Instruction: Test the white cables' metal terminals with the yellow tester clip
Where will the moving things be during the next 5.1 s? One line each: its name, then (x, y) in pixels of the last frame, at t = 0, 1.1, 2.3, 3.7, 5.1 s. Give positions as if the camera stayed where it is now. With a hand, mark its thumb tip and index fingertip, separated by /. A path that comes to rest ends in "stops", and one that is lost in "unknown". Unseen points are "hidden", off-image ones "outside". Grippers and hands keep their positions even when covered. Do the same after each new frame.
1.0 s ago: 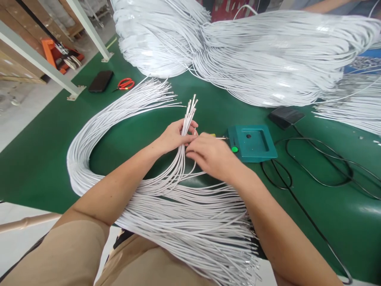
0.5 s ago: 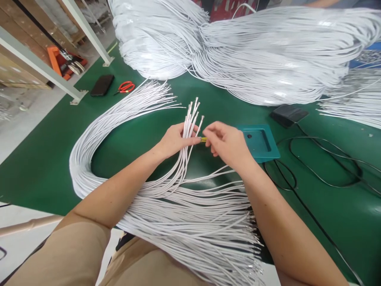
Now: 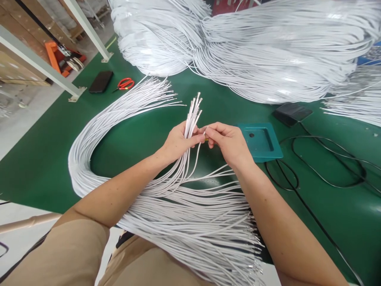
left hand: (207, 137)/(196, 134) (207, 137)/(205, 123) (197, 144)/(198, 137) (205, 142)/(201, 133) (206, 140)/(195, 136)
right hand: (205, 129)/(203, 133) (205, 130)/(204, 135) (220, 138)/(215, 141) (206, 134)/(206, 138) (209, 126)/(207, 133)

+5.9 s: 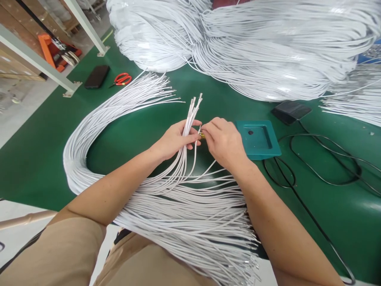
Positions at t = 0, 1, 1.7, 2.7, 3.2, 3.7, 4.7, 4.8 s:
left hand: (201, 136)/(200, 125) (206, 142)/(207, 130) (203, 141)/(203, 129) (196, 142)/(196, 132) (197, 138)/(195, 133) (201, 138)/(196, 129) (204, 138)/(192, 133) (205, 140)/(194, 134)
right hand: (207, 130)/(204, 131) (207, 131)/(205, 133) (211, 133)/(207, 137) (225, 126)/(227, 118) (187, 161)/(187, 162) (191, 177)/(199, 186) (205, 126)/(209, 136) (210, 119)/(206, 133)

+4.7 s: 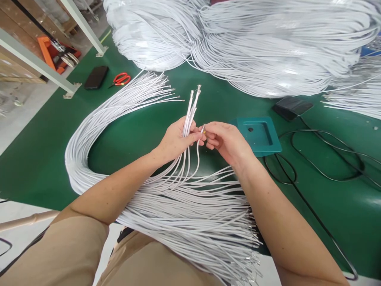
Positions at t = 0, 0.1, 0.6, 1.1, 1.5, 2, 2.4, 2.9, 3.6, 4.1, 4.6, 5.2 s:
left hand: (204, 136)/(192, 131) (204, 138)/(194, 132) (205, 136)/(197, 127) (202, 134)/(202, 125) (198, 138)/(196, 128) (196, 139)/(197, 131) (197, 139)/(197, 132) (198, 135)/(195, 123) (198, 139)/(196, 128) (197, 138)/(194, 134) (201, 142)/(192, 134) (202, 148)/(191, 139)
right hand: (205, 124)/(209, 134) (209, 117)/(206, 131) (205, 121)/(207, 133) (205, 127)/(202, 134) (214, 132)/(211, 133) (220, 132)/(213, 136) (220, 126)/(221, 121) (202, 142)/(201, 144) (205, 209)/(210, 209) (204, 241)/(207, 237) (222, 141)/(223, 141) (198, 124)/(207, 129)

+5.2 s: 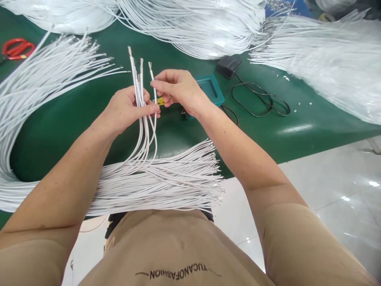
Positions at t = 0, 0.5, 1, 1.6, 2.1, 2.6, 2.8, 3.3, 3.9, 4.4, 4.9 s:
bunch of white cables: (142, 107) (143, 103) (143, 102) (144, 104) (143, 104) (143, 103) (143, 101) (142, 104) (145, 108) (137, 100) (143, 103)
yellow tester clip: (161, 102) hidden hidden hidden hidden hidden hidden (159, 95) stops
left hand: (160, 110)/(147, 103) (161, 104)/(147, 100) (164, 100)/(147, 99) (162, 102)/(147, 98) (161, 103)/(153, 95) (159, 102)/(159, 88) (157, 102)/(156, 94) (155, 106)/(151, 95) (156, 108)/(154, 100) (153, 99)/(152, 94) (160, 105)/(156, 98)
right hand: (145, 80)/(157, 86) (150, 89)/(156, 94) (153, 88)/(157, 92) (157, 88)/(167, 98) (156, 80)/(157, 94) (156, 89)/(158, 98) (160, 93)/(162, 104) (170, 98)/(169, 98) (175, 87)/(174, 81) (158, 113)/(155, 116) (160, 98)/(163, 106)

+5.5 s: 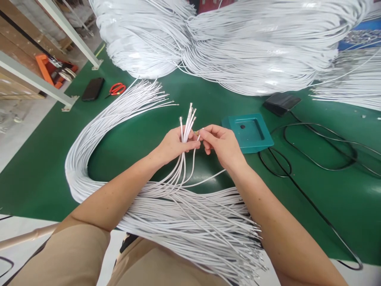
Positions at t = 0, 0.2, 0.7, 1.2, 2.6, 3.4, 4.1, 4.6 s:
bunch of white cables: (184, 141) (184, 141) (186, 144) (182, 141) (179, 136) (179, 136) (181, 138) (182, 138)
left hand: (201, 144)/(189, 141) (201, 143)/(189, 140) (204, 145)/(192, 141) (200, 141)/(190, 137) (190, 139)/(190, 127) (192, 139)/(191, 126) (192, 142)/(190, 131) (191, 143)/(189, 131)
right hand: (198, 131)/(201, 137) (199, 129)/(200, 135) (204, 123)/(201, 137) (203, 125)/(198, 133) (207, 133)/(205, 130) (201, 128)/(199, 131) (209, 130)/(207, 131) (218, 125)/(219, 115)

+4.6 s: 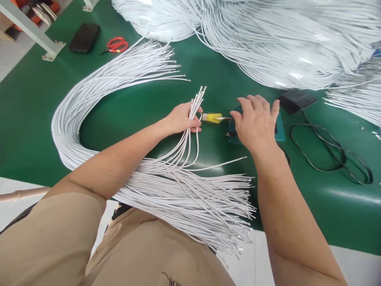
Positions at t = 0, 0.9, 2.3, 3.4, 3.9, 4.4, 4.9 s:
left hand: (201, 126)/(200, 113) (210, 124)/(206, 115) (208, 115)/(214, 97) (206, 116)/(213, 98) (204, 116)/(210, 102) (204, 119)/(204, 107) (202, 122)/(202, 111)
right hand: (235, 111)/(237, 100) (215, 110)/(216, 112) (209, 99)/(209, 104) (208, 106)/(208, 107) (212, 112)/(214, 114) (214, 112)/(213, 111) (217, 122)/(214, 119)

